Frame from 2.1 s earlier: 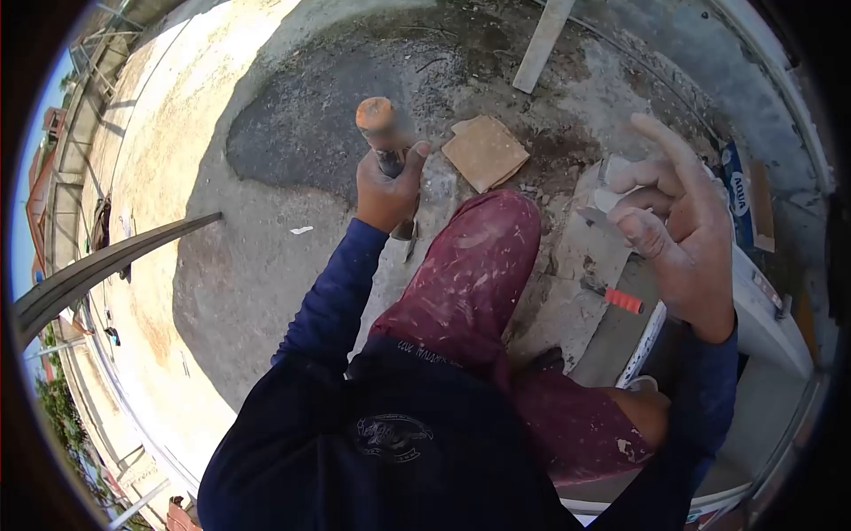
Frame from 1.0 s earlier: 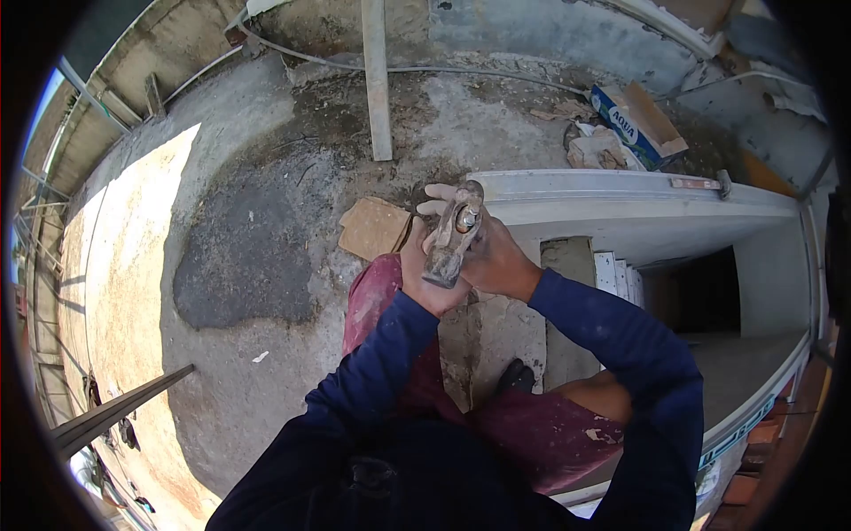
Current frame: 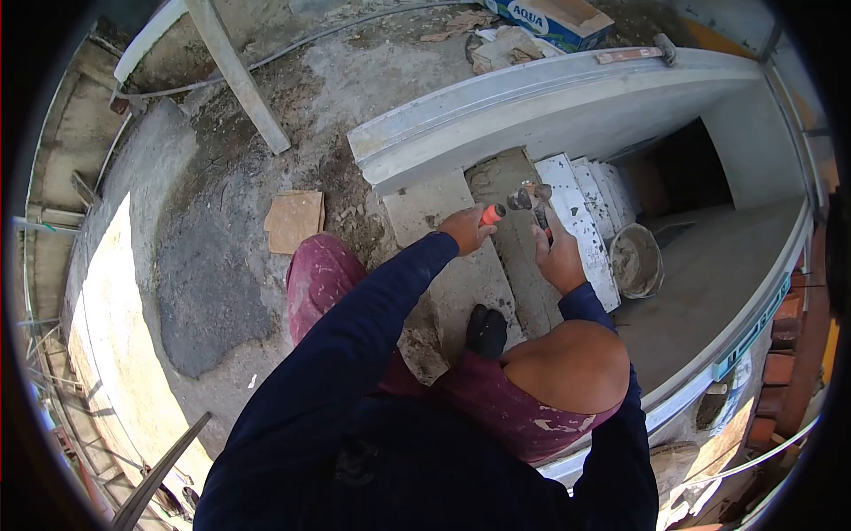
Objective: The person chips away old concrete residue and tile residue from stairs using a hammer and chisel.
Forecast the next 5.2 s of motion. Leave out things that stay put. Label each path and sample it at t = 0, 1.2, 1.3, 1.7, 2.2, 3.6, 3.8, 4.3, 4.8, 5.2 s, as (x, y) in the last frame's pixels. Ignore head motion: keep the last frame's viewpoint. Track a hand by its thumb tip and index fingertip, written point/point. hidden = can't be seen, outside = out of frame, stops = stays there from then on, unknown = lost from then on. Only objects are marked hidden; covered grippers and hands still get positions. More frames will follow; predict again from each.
ball-peen hammer with orange and black handle: (543, 223) (572, 244) (611, 220) (548, 231) (545, 241) (664, 195) (549, 241) (549, 241) (559, 232) (541, 243)
steel chisel with orange grip: (481, 220) (462, 213) (470, 214) (478, 224) (478, 219) (476, 216) (475, 215) (476, 216) stops
left hand: (495, 232)/(481, 213) (484, 213)/(474, 211) (489, 220)/(480, 215) (493, 234)/(485, 225) (491, 233)/(483, 223) (492, 227)/(479, 218) (495, 223)/(481, 213) (496, 229)/(480, 217) stops
right hand: (538, 228)/(546, 215) (567, 253)/(565, 240) (605, 224)/(602, 208) (538, 223)/(541, 231) (534, 233)/(536, 249) (633, 180)/(629, 190) (543, 228)/(550, 235) (539, 242)/(545, 243) (556, 229)/(564, 222) (535, 241)/(542, 241)

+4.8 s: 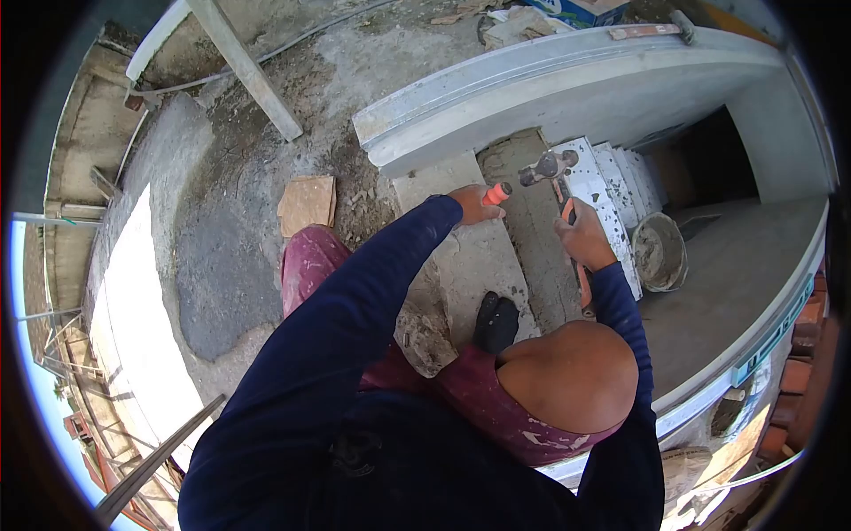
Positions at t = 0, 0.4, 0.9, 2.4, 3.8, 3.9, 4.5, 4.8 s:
ball-peen hammer with orange and black handle: (568, 215) (550, 227) (557, 224) (475, 301) (479, 303) (482, 299) (668, 215) (575, 241)
steel chisel with orange grip: (484, 200) (487, 206) (492, 210) (472, 211) (456, 213) (460, 214) (483, 223) (484, 224)
small pale concrete fragment: hidden hidden hidden (445, 248) (358, 231) stops
left hand: (502, 213)/(489, 203) (506, 218)/(491, 206) (508, 225)/(492, 212) (448, 249)/(433, 233) (466, 223)/(463, 195) (471, 229)/(471, 198) (484, 238)/(492, 211) (483, 243)/(487, 221)
right hand: (565, 212)/(574, 205) (544, 225)/(552, 226) (552, 224)/(557, 222) (487, 179)/(501, 188) (485, 319)/(494, 297) (488, 320)/(496, 301) (644, 211)/(655, 207) (564, 255)/(569, 250)

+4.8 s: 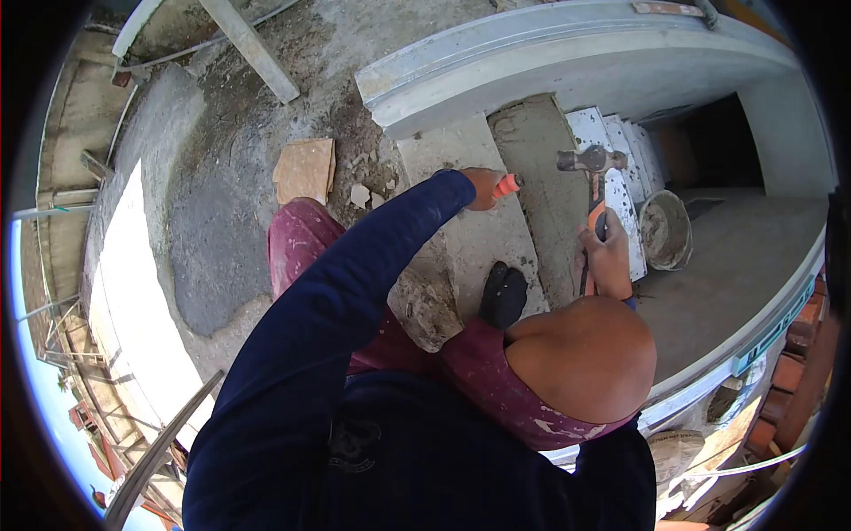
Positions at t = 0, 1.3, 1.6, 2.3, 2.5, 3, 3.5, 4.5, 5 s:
ball-peen hammer with orange and black handle: (596, 215) (703, 212) (661, 211) (678, 209) (566, 228) (567, 231) (561, 234) (515, 257) (516, 259)
steel chisel with orange grip: (495, 190) (490, 191) (491, 192) (488, 192) (489, 193) (488, 194) (486, 194) (440, 209) (431, 164)
left hand: (493, 210)/(498, 187) (493, 212)/(489, 190) (494, 210)/(491, 186) (493, 213)/(489, 188) (493, 213)/(489, 187) (491, 211)/(488, 188) (487, 211)/(486, 186) (450, 219)/(443, 203) (447, 177)/(440, 158)
right hand: (583, 228)/(588, 223) (697, 186)/(697, 191) (643, 221)/(646, 224) (663, 188)/(664, 197) (552, 241)/(556, 244) (553, 244)/(558, 238) (547, 247)/(553, 243) (504, 273)/(511, 274) (506, 272)/(512, 274)

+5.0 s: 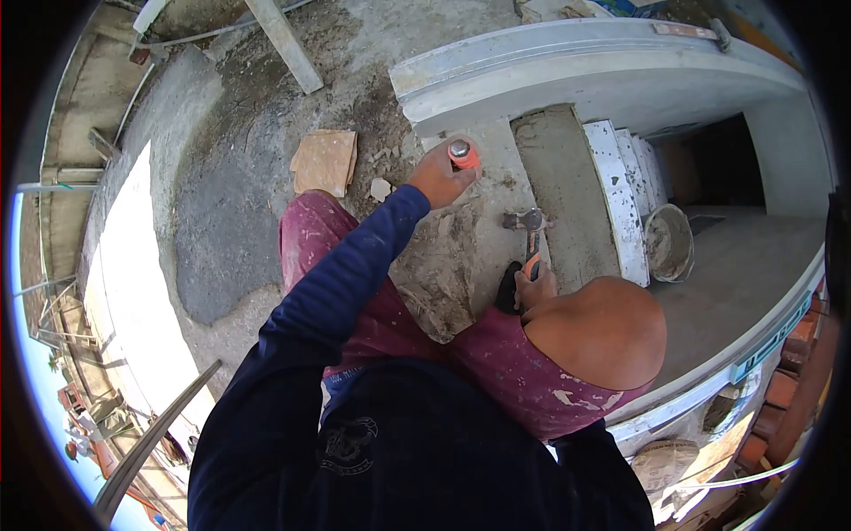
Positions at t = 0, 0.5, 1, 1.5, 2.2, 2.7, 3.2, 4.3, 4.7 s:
ball-peen hammer with orange and black handle: (532, 260) (533, 261) (706, 169) (682, 140) (695, 150) (740, 153) (771, 162) (697, 166) (769, 175)
steel chisel with orange grip: (461, 161) (469, 149) (498, 144) stops
left hand: (477, 175)/(470, 156) (485, 163)/(477, 142) (520, 158)/(509, 131) (519, 165)/(511, 144) (514, 158)/(503, 137) (515, 158)/(505, 135) stops
right hand: (521, 272)/(526, 274) (519, 272)/(523, 274) (676, 171)/(679, 168) (661, 146)/(658, 147) (641, 131)/(644, 133) (694, 115)/(685, 119) (757, 124)/(756, 125) (652, 147)/(654, 148) (750, 139)/(749, 148)

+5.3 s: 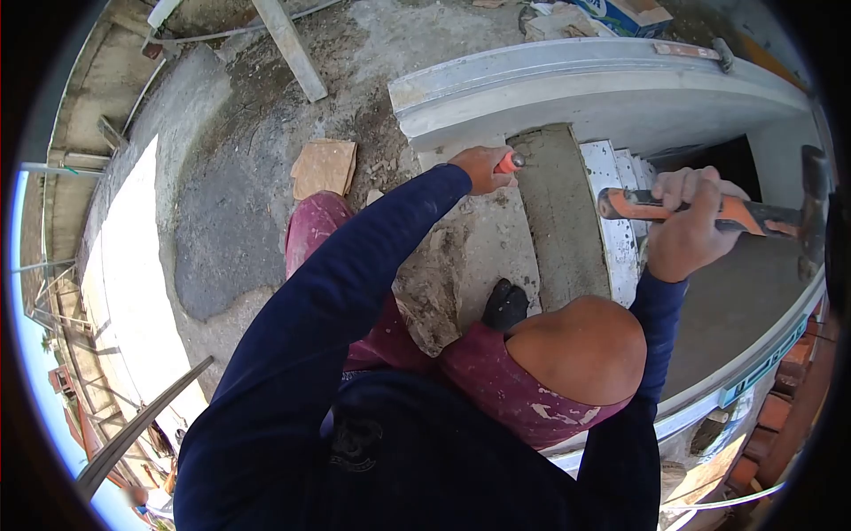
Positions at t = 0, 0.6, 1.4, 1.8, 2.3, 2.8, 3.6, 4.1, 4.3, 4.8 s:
ball-peen hammer with orange and black handle: (725, 212) (561, 208) (584, 196) (586, 187) (698, 187) (747, 190) (588, 207) (572, 206) (687, 184) (651, 184)
steel chisel with orange grip: (499, 167) (493, 168) (483, 161) (482, 165) (483, 165) (485, 165) (490, 160) stops
left hand: (512, 187)/(507, 163) (511, 185)/(503, 157) (494, 177)/(489, 146) (495, 180)/(490, 151) (494, 180)/(489, 148) (498, 181)/(493, 151) stops
right hand: (708, 174)/(705, 180) (555, 229)/(566, 225) (567, 222)/(573, 219) (574, 197)/(584, 189) (659, 159)/(662, 158) (721, 149)/(722, 149) (582, 221)/(588, 216) (558, 229)/(562, 230) (664, 183)/(667, 189) (629, 194)/(634, 200)

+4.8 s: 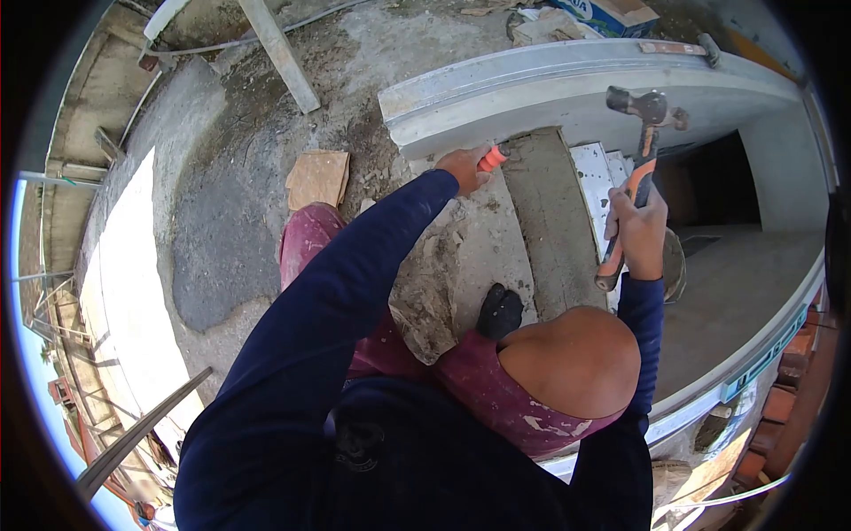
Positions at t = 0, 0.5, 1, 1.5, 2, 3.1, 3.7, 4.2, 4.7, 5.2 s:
ball-peen hammer with orange and black handle: (638, 181) (628, 180) (591, 196) (532, 260) (507, 276) (506, 275) (508, 276) (509, 283) (592, 301) outside
steel chisel with orange grip: (481, 166) (485, 172) (488, 185) (417, 200) (412, 233) (429, 215) (435, 202) (451, 259) (497, 228) (499, 254)
left hand: (489, 180)/(485, 156) (493, 179)/(486, 160) (489, 194)/(489, 178) (426, 205)/(424, 187) (408, 244)/(411, 230) (423, 223)/(438, 190) (450, 212)/(443, 195) (457, 266)/(461, 239) (515, 243)/(511, 226) (510, 271)/(511, 247)
right hand: (616, 191)/(622, 197) (610, 195)/(615, 197) (575, 212)/(580, 212) (518, 287)/(522, 290) (497, 302)/(502, 303) (493, 298)/(499, 299) (496, 299)/(501, 302) (500, 294)/(503, 295) (575, 319)/(584, 322) (680, 528)/(706, 488)

